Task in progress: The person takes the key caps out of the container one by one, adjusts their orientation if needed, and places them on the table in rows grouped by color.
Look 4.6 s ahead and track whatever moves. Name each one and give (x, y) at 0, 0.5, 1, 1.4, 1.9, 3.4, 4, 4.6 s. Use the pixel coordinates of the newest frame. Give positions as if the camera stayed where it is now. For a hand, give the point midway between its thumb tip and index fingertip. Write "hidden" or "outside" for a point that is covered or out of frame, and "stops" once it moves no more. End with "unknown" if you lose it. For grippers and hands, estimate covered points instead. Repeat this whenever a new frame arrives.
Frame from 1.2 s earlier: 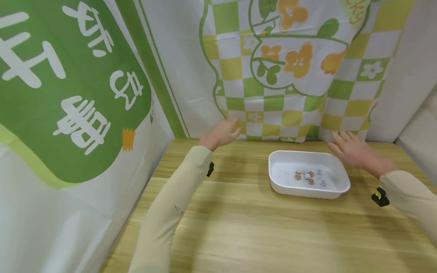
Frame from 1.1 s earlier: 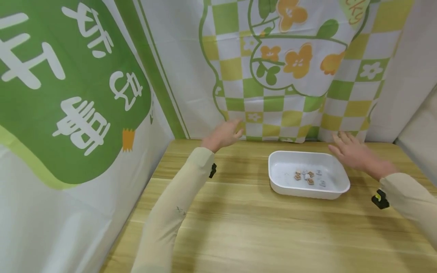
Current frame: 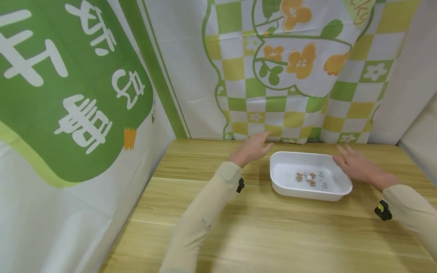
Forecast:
white key cap: (324, 185) (324, 185) (324, 185) (324, 185) (324, 185) (323, 181) (321, 179) (318, 177)
left hand: (265, 138) (279, 145) (292, 151) (300, 157) (308, 171) (320, 187) (317, 186) (308, 178)

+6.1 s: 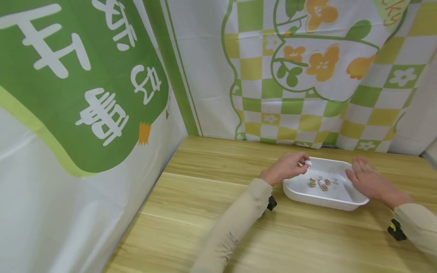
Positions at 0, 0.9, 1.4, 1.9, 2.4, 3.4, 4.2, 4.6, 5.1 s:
white key cap: (308, 163) (283, 160) (269, 159) (257, 165) (246, 170) (232, 174) stops
left hand: (301, 164) (275, 161) (262, 160) (251, 165) (240, 169) (226, 173) (230, 163) (242, 160) (262, 154)

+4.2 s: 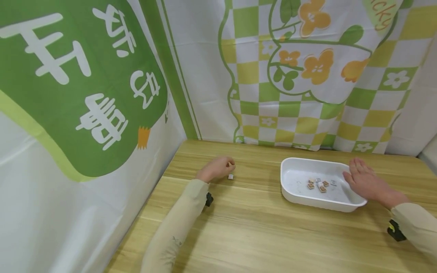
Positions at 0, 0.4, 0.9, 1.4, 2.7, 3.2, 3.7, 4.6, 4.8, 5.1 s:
left hand: (229, 165) (241, 163) (260, 157) (280, 158) (317, 175) (324, 177) (326, 175) (327, 177) (327, 179) (326, 182)

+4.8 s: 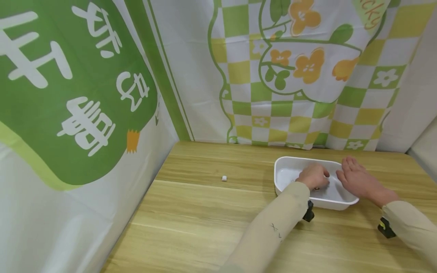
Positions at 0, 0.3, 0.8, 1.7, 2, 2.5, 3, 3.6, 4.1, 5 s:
white key cap: hidden hidden hidden hidden hidden (309, 166) (297, 160) (277, 156) (261, 152) (240, 162)
left hand: (320, 178) (319, 181) (315, 183) (310, 179) (308, 177) (301, 167) (292, 161) (272, 157) (257, 153) (236, 161)

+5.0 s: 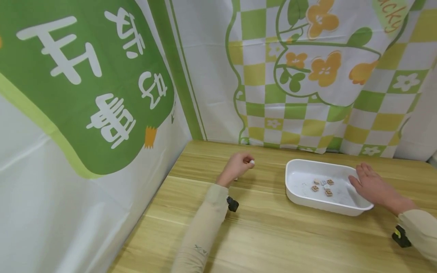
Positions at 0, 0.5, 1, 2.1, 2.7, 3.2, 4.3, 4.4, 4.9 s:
white key cap: (252, 162) (246, 168) (244, 175) (243, 179) stops
left hand: (248, 161) (241, 168) (239, 175) (241, 169) (262, 164) (278, 163) (308, 174) (311, 175) (320, 180)

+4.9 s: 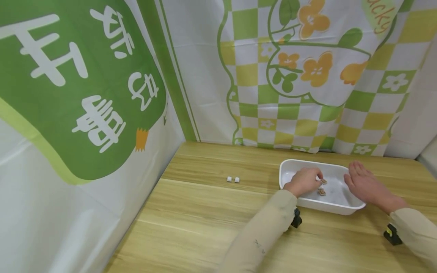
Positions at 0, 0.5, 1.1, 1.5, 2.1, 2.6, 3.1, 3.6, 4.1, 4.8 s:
white key cap: hidden hidden hidden hidden (322, 176) (316, 168) (298, 165) (287, 163) (276, 164) (260, 171)
left hand: (313, 179) (314, 183) (315, 187) (313, 186) (315, 176) (309, 167) (293, 165) (282, 164) (270, 165) (254, 171)

